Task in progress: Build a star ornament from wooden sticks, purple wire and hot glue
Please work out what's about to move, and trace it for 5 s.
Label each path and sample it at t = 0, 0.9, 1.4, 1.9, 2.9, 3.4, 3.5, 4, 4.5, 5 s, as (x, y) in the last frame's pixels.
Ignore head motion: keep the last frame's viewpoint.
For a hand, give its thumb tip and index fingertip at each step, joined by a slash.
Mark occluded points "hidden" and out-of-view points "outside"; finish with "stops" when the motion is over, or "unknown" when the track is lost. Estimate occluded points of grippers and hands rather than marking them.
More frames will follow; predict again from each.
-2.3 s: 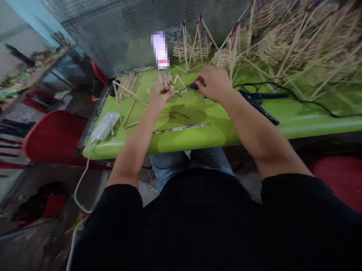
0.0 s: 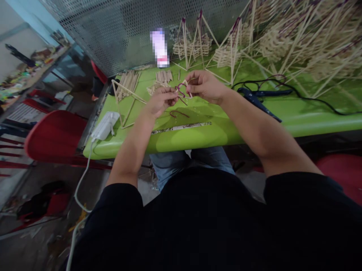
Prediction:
small wooden stick triangle frame: (183, 90) (184, 91) (183, 92) (179, 86) (170, 77) (170, 78) (170, 78) (172, 81) stops
purple wire piece: (180, 92) (180, 94) (183, 101) (183, 89) (178, 90) (177, 94) (177, 95) stops
right hand: (181, 92)/(187, 81) (183, 88)/(192, 91) (184, 78)/(196, 82) (182, 90)/(191, 93) (187, 105)/(191, 103) (185, 109)/(189, 108) (185, 110)/(188, 109) (184, 112)/(186, 112) (181, 110)/(185, 109) (181, 111)/(185, 111)

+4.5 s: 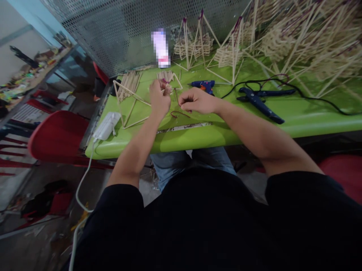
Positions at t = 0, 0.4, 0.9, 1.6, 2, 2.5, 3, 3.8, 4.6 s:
small wooden stick triangle frame: (174, 83) (174, 83) (170, 76) (178, 78) (177, 78) (178, 78) (179, 80) (165, 74) (166, 72)
purple wire piece: (177, 97) (177, 98) (174, 98) (186, 94) (186, 95) (182, 86) (183, 86) (178, 81) (174, 86)
left hand: (171, 85)/(165, 88) (167, 87)/(164, 89) (175, 76)/(172, 82) (181, 83)/(176, 90) (181, 82)/(177, 91) (181, 81)/(174, 93) (183, 86)/(173, 95) (171, 76)/(162, 90) (170, 73)/(162, 89)
right hand: (182, 110)/(187, 109) (182, 111)/(186, 111) (185, 105)/(191, 100) (174, 85)/(182, 90) (172, 87)/(181, 92) (178, 89)/(185, 95) (179, 90)/(190, 93) (183, 80)/(196, 88) (193, 62)/(208, 82)

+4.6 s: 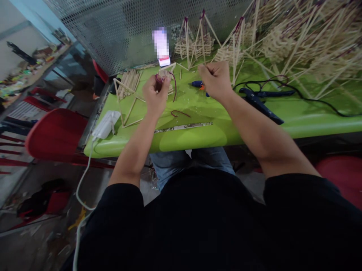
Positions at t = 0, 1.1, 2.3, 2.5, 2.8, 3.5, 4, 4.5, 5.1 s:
small wooden stick triangle frame: (167, 72) (170, 72) (172, 74) (173, 74) (175, 75) (179, 80) (172, 75) (164, 73) (167, 72)
purple wire piece: (175, 85) (178, 87) (180, 90) (180, 90) (182, 90) (184, 100) (184, 89) (176, 88) (177, 89)
left hand: (171, 72)/(162, 88) (172, 76)/(167, 86) (173, 77)/(168, 87) (174, 78)/(169, 88) (175, 80)/(170, 88) (179, 87)/(173, 93) (172, 81)/(170, 87) (165, 78)/(166, 84) (168, 78)/(168, 85)
right hand: (194, 61)/(209, 82) (184, 90)/(201, 88) (182, 88)/(199, 84) (183, 95)/(197, 83) (186, 89)/(195, 86) (175, 89)/(186, 89) (183, 77)/(195, 84) (222, 35)/(221, 60) (194, 79)/(203, 76)

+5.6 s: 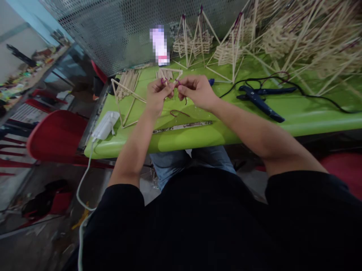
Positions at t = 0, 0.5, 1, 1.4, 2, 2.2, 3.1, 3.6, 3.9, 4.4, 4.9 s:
small wooden stick triangle frame: (173, 75) (176, 78) (179, 82) (179, 83) (166, 75) (168, 73) (166, 72) (165, 71) (166, 70) (162, 69) (162, 69)
purple wire piece: (181, 89) (181, 86) (181, 89) (182, 89) (178, 79) (179, 79) (176, 90) (177, 91) (177, 90) (173, 85) (174, 85)
left hand: (174, 81)/(170, 89) (180, 82)/(170, 92) (180, 88)/(169, 95) (181, 89)/(170, 95) (171, 78)/(162, 90) (169, 76)/(163, 86) (171, 76)/(168, 87) (169, 78)/(169, 86) (169, 76)/(168, 84) (164, 72)/(162, 84) (166, 71)/(163, 85)
right hand: (171, 87)/(179, 90) (173, 88)/(186, 95) (180, 93)/(189, 96) (181, 93)/(189, 95) (181, 84)/(192, 84) (179, 89)/(193, 87) (179, 91)/(171, 74) (177, 95)/(169, 77) (178, 93)/(171, 79) (190, 62)/(190, 68) (192, 55)/(200, 74)

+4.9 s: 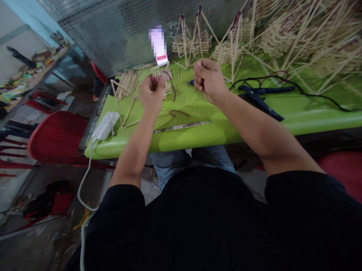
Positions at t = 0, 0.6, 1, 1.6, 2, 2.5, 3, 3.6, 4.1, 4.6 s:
small wooden stick triangle frame: (161, 70) (162, 72) (162, 71) (162, 71) (163, 71) (163, 71) (164, 72) (171, 76) (178, 92) (179, 93)
purple wire piece: (173, 86) (173, 86) (173, 85) (173, 86) (173, 87) (173, 87) (174, 88) (179, 91) (181, 100) (183, 102)
left hand: (165, 71)/(162, 86) (164, 73)/(162, 85) (165, 73)/(162, 85) (166, 74)/(164, 84) (166, 74)/(163, 85) (166, 76)/(164, 85) (167, 76)/(164, 86) (172, 81)/(170, 85) (172, 87)/(174, 85) (174, 88)/(176, 86)
right hand: (190, 56)/(199, 74) (178, 76)/(192, 83) (177, 77)/(187, 81) (181, 73)/(191, 80) (179, 71)/(190, 80) (179, 87)/(190, 85) (207, 48)/(214, 47) (185, 69)/(199, 76) (182, 78)/(197, 79) (181, 80)/(194, 83)

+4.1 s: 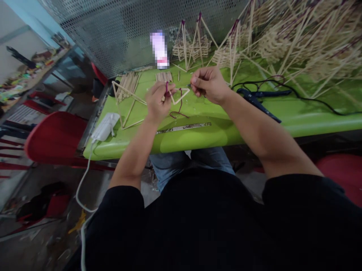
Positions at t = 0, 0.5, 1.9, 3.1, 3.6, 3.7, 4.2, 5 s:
right hand: (183, 80)/(197, 82) (181, 82)/(194, 85) (182, 76)/(191, 88) (183, 86)/(192, 79) (186, 84)/(193, 80) (185, 83)/(194, 80) (183, 78)/(193, 75) (172, 89)/(184, 95)

